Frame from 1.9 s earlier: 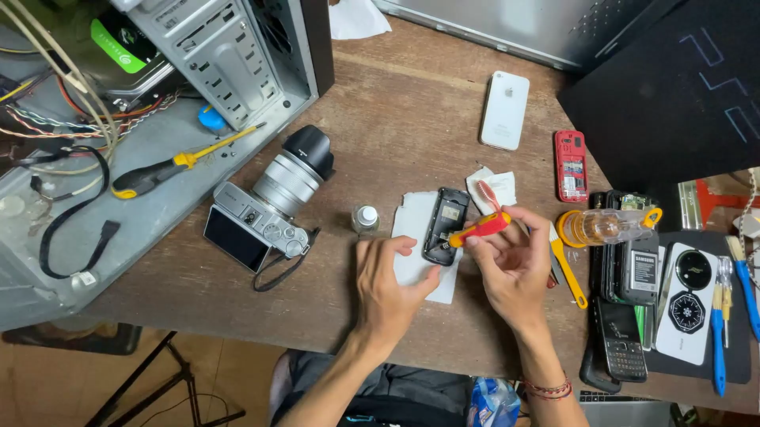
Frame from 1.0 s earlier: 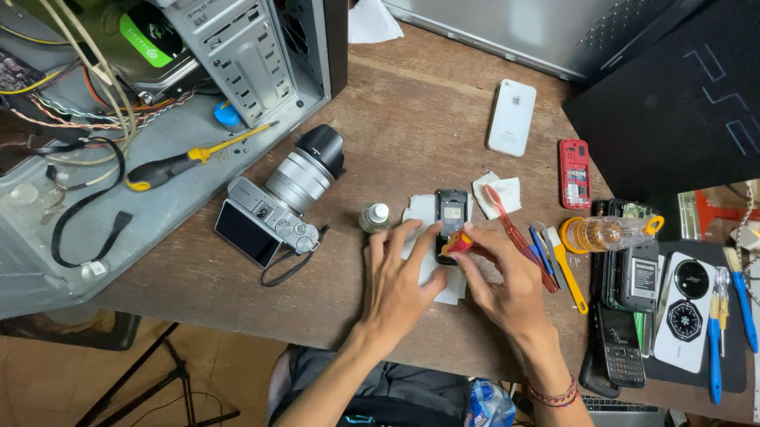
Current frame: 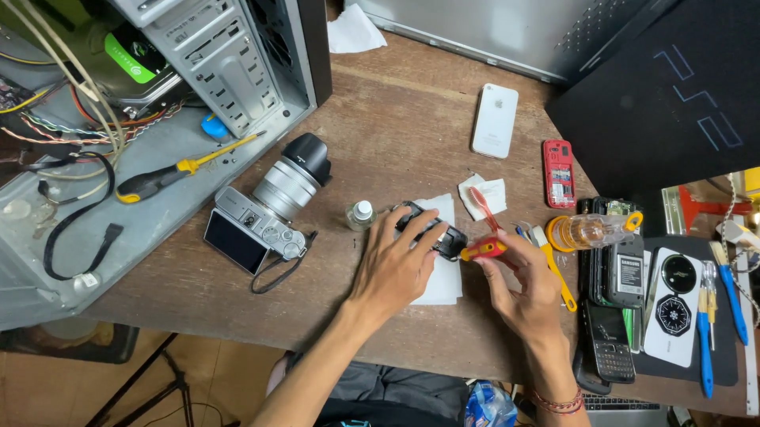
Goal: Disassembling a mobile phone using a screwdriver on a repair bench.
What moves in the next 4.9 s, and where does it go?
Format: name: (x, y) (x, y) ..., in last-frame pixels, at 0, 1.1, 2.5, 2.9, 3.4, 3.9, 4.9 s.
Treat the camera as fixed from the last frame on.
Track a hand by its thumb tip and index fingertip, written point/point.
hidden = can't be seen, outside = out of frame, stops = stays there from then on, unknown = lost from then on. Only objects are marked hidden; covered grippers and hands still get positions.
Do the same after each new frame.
small red and yellow screwdriver: (482, 249) (481, 256) (474, 260) (478, 260) (477, 265) (483, 257) (472, 268)
right hand: (483, 261)/(505, 229) (474, 265)/(487, 248) (480, 259)/(474, 259) (479, 263)/(487, 256) (486, 267)/(488, 261) (493, 258)/(494, 255) (486, 270)/(471, 270)

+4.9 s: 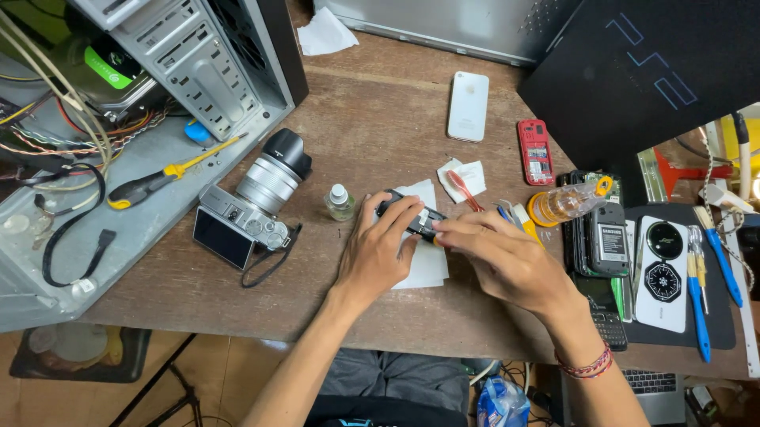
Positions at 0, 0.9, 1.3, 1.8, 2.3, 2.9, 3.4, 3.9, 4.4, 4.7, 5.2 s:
small red and yellow screwdriver: (441, 240) (448, 233) (445, 238) (450, 238) (450, 238) (452, 237) (454, 237) (457, 233) (451, 242) stops
right hand: (455, 241)/(439, 241) (451, 236)/(451, 230) (447, 239)/(447, 232) (448, 241)/(451, 230) (448, 240)/(446, 232) (453, 236)/(447, 227) (453, 236)/(451, 224) (452, 240)/(460, 215) (448, 245)/(445, 233) (451, 243)/(446, 235) (447, 241)/(455, 231)

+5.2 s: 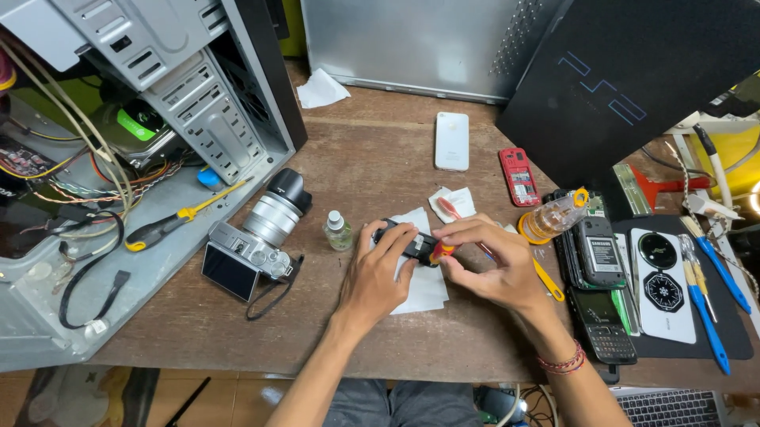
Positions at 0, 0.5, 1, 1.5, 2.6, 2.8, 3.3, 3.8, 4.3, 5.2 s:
small red and yellow screwdriver: (442, 250) (442, 253) (443, 252) (444, 249) (450, 244) (442, 247) (466, 240) (485, 238) stops
left hand: (412, 259)/(414, 233) (413, 259)/(415, 233) (413, 259)/(415, 233) (411, 260)/(415, 232) (411, 258)/(415, 233) (411, 259)/(414, 233) (411, 259)/(414, 232) (420, 263)/(424, 258) (428, 258)/(432, 259) (424, 247)/(429, 257)
right hand: (437, 253)/(443, 243) (435, 254)/(435, 246) (440, 252)/(432, 246) (439, 257)/(451, 240) (441, 254)/(463, 220) (440, 254)/(444, 227) (465, 245)/(481, 213) (487, 240)/(510, 224) (489, 238)/(512, 227) (497, 232)/(509, 225)

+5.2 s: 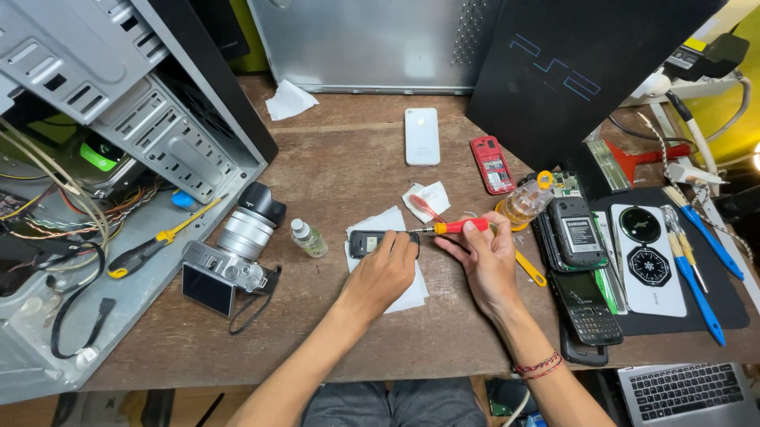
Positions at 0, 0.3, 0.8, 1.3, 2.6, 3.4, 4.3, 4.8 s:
black mobile phone with back cover off: (384, 244) (384, 245) (380, 247) (377, 248) (379, 248) (369, 248) (376, 249) (367, 257)
small red and yellow screwdriver: (458, 227) (460, 227) (460, 237) (444, 261) (451, 230) (406, 232) (457, 234) (457, 231)
left hand: (396, 248)/(403, 257) (402, 249)/(403, 255) (380, 240)/(386, 249) (391, 244)/(397, 252) (366, 266)/(370, 250) (359, 265)/(364, 247) (364, 260)/(365, 259) (362, 270)/(358, 271)
right hand: (469, 225)/(482, 216) (472, 225)/(484, 216) (465, 237)/(480, 226) (444, 264)/(430, 235) (430, 225)/(433, 224) (385, 243)/(388, 240) (455, 236)/(467, 216) (462, 228)/(479, 211)

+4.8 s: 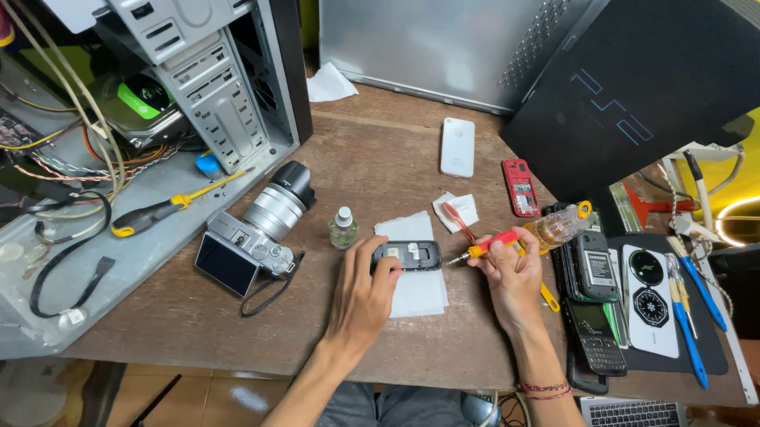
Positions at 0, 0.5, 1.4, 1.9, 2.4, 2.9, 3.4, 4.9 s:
small red and yellow screwdriver: (488, 244) (469, 248) (430, 255) (409, 258) (415, 263) (410, 260) (410, 266) (407, 266)
left hand: (399, 268)/(393, 268) (386, 278)/(388, 249) (382, 271)/(384, 269) stops
right hand: (495, 242)/(512, 228) (469, 252)/(496, 231) (422, 268)/(444, 245) (412, 263)/(410, 253) (407, 273)/(412, 253) (406, 264)/(408, 250) (408, 269)/(413, 253) (403, 270)/(405, 255)

